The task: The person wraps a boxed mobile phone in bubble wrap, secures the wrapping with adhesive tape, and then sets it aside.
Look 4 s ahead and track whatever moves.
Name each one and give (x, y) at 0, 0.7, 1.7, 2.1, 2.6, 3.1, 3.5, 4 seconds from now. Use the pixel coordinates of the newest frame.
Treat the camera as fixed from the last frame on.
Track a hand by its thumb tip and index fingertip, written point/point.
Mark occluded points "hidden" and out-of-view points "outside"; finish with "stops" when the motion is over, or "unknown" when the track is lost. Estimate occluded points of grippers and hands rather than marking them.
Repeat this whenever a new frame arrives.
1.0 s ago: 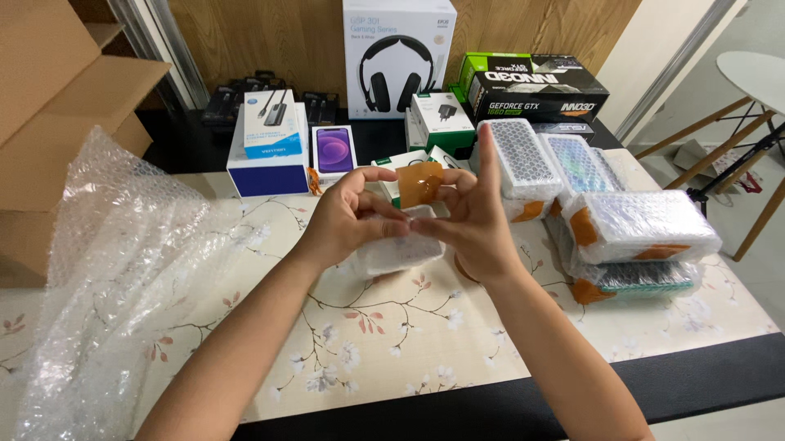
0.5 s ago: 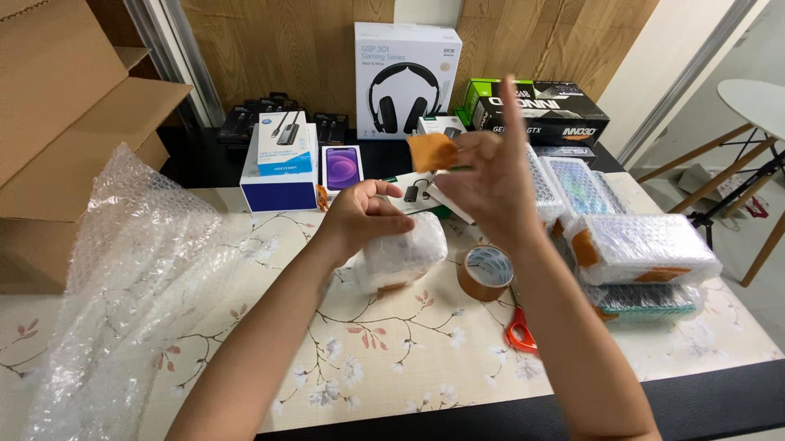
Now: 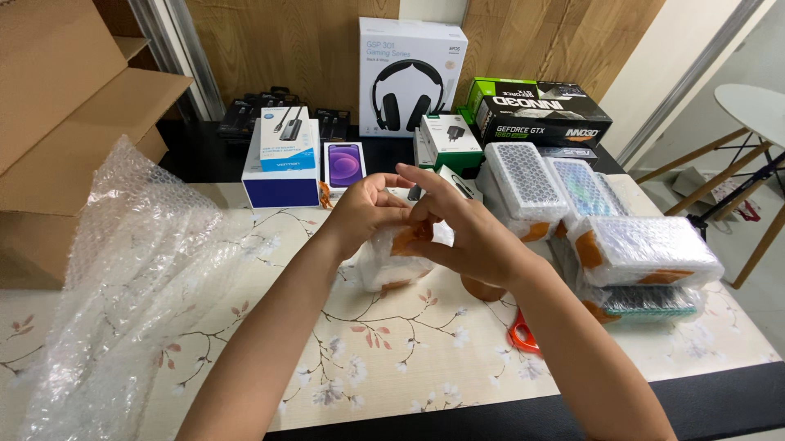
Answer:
bubble-wrapped white phone box: (399, 257) (401, 255) (407, 253) (404, 247) (411, 254) (421, 256) stops
piece of brown adhesive tape: (412, 236) (412, 227) (413, 228) (407, 224) (414, 237) (424, 248) (413, 235) (417, 242)
left hand: (421, 216)/(411, 185) (415, 206)/(402, 175) (416, 231)/(387, 168) (410, 228)/(364, 153) (414, 228)/(379, 171) (411, 225)/(408, 199) (397, 214)/(394, 192) (403, 220)/(399, 194)
right hand: (405, 252)/(401, 167) (405, 241)/(404, 179) (407, 207)/(419, 180) (403, 205)/(415, 179) (398, 217)/(409, 182) (414, 226)/(419, 189) (406, 214)/(402, 169) (407, 219)/(392, 189)

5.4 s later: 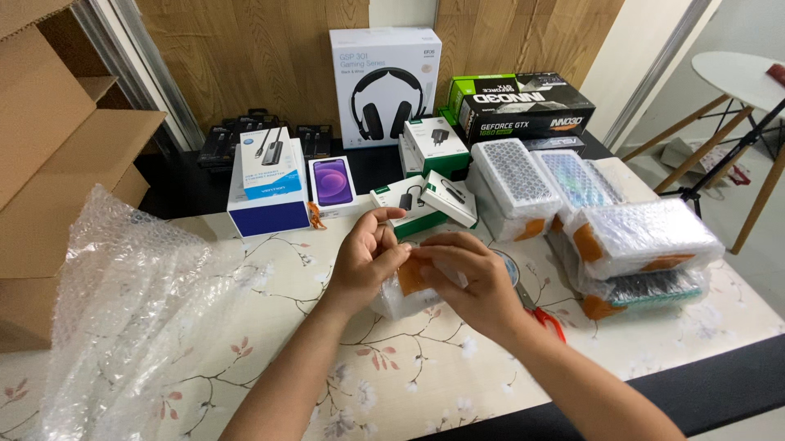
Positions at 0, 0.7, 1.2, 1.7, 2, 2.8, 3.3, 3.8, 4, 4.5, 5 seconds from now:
bubble-wrapped white phone box: (415, 279) (414, 269) (413, 265) (409, 261) (393, 253) (394, 244) (403, 232) (387, 232) (397, 229) (454, 199) (516, 154)
piece of brown adhesive tape: (413, 274) (417, 258) (412, 251) (406, 249) hidden hidden hidden hidden hidden hidden hidden
left hand: (410, 250)/(404, 215) (409, 241)/(405, 219) (367, 239)/(368, 209) (431, 294)/(395, 223) (399, 286)/(401, 275) (414, 290)/(360, 223) (412, 313)/(359, 217) (402, 269)/(350, 215) (399, 279)/(363, 223) (425, 308)/(387, 242) (431, 317)/(426, 265)
right hand: (419, 268)/(414, 254) (419, 245)/(428, 223) (420, 234)/(418, 205) (426, 244)/(408, 215) (456, 215)/(424, 227) (409, 256)/(427, 217) (418, 239)/(434, 206) (396, 281)/(415, 199) (400, 275)/(425, 210) (441, 217)/(495, 171) (502, 151)/(543, 132)

